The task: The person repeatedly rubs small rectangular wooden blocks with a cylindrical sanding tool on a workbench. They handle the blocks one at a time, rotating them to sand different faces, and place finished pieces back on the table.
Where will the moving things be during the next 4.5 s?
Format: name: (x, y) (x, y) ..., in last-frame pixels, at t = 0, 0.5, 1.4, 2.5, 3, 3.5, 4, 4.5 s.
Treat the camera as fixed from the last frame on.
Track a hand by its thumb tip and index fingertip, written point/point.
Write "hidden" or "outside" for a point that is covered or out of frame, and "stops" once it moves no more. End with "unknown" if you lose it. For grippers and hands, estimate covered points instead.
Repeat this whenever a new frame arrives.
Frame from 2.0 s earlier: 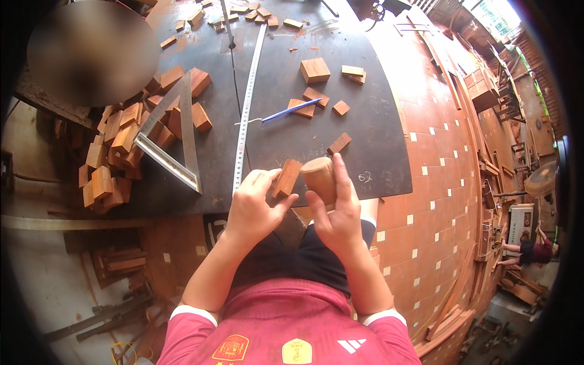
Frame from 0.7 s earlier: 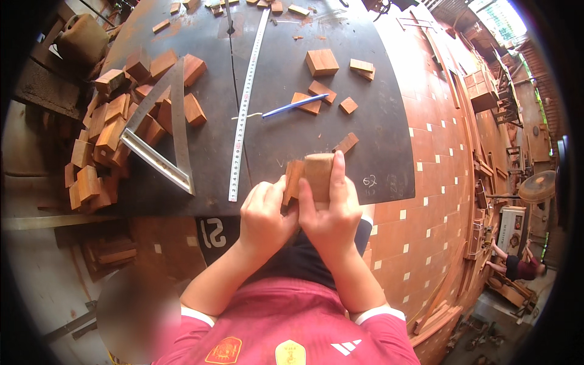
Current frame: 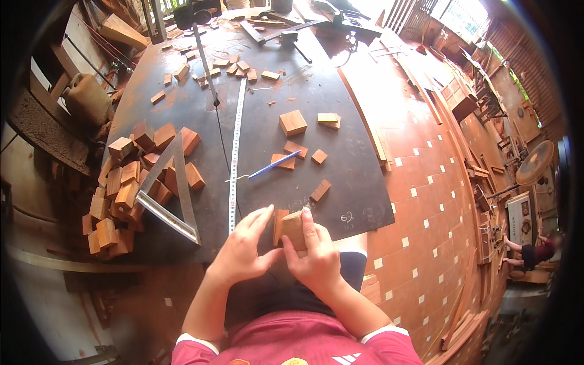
cylindrical sanding tool: (295, 231) (296, 242) (297, 246) (299, 222) (308, 238) (304, 248) (305, 234) (303, 224)
left hand: (279, 251)/(274, 208) (279, 250)/(277, 208) (285, 248)/(279, 207) (291, 248)/(280, 205) stops
right hand: (286, 239)/(306, 208) (285, 249)/(306, 217) (287, 249)/(306, 216) (293, 233)/(309, 197) (299, 242)/(317, 209) (296, 252)/(310, 219) (295, 240)/(311, 204) (297, 235)/(312, 200)

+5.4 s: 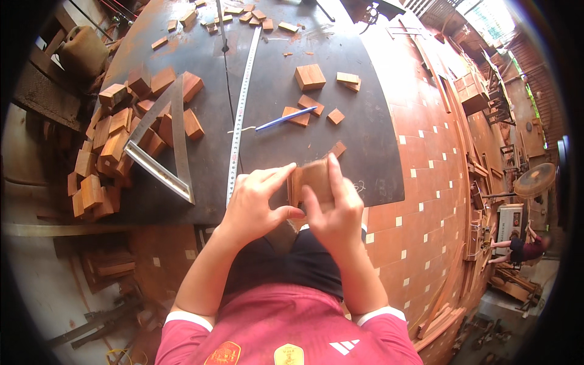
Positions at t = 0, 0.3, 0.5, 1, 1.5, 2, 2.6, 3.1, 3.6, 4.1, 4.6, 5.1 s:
small rectangular reddish wooden block: (295, 186) (297, 186) (298, 187) (297, 186) (281, 164) (278, 166) (284, 182) (273, 198) (274, 198) (278, 196) stops
cylindrical sanding tool: (316, 183) (318, 196) (317, 197) (336, 231) (340, 241) (342, 240) (333, 216) (318, 210) (295, 226) (307, 193) (307, 192) (312, 207)
left hand: (300, 216)/(291, 165) (299, 218)/(292, 165) (300, 218)/(291, 166) (294, 210)/(291, 162) (281, 186)/(271, 145) (285, 191)/(269, 150) (293, 212)/(275, 157) (274, 219)/(262, 177) (269, 219)/(270, 178) (283, 215)/(277, 180) stops
right hand: (307, 194)/(333, 157) (306, 204)/(333, 166) (306, 207)/(332, 170) (324, 238)/(344, 207) (329, 248)/(348, 220) (329, 249)/(349, 219) (318, 227)/(342, 193) (305, 222)/(328, 186) (283, 233)/(307, 200) (294, 205)/(321, 172) (295, 202)/(323, 171) (296, 214)/(326, 183)

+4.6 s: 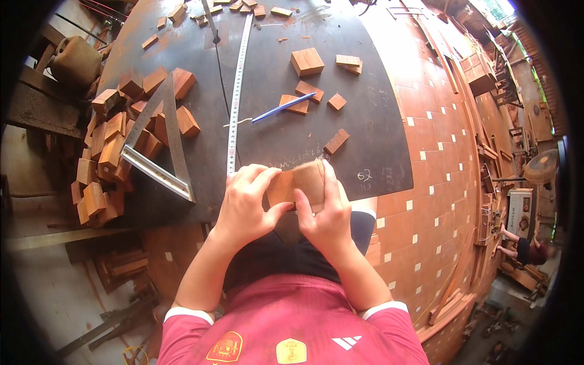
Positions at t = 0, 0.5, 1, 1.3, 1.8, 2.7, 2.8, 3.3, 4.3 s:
cylindrical sanding tool: (310, 183) (316, 200) (314, 210) (312, 195) (316, 206) (319, 205) (318, 195) (314, 180) (312, 183)
right hand: (298, 194)/(326, 161) (300, 207)/(329, 173) (296, 217)/(328, 182) (298, 205)/(329, 172) (300, 211)/(330, 177) (302, 204)/(331, 174) (304, 201)/(331, 171) (302, 190)/(328, 160) (300, 194)/(328, 160)

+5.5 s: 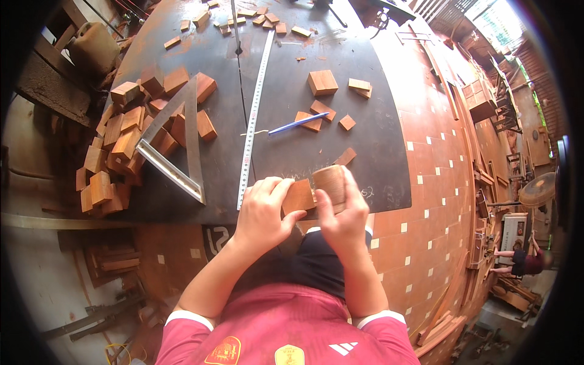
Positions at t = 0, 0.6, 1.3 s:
small rectangular reddish wooden block: (298, 196) (300, 173) (295, 156)
cylindrical sanding tool: (330, 185) (357, 209) (343, 201)
left hand: (299, 214)/(289, 181) (289, 192)/(288, 170) (297, 164)/(276, 151)
right hand: (318, 196)/(343, 169) (346, 214)/(366, 191) (329, 209)/(353, 180)

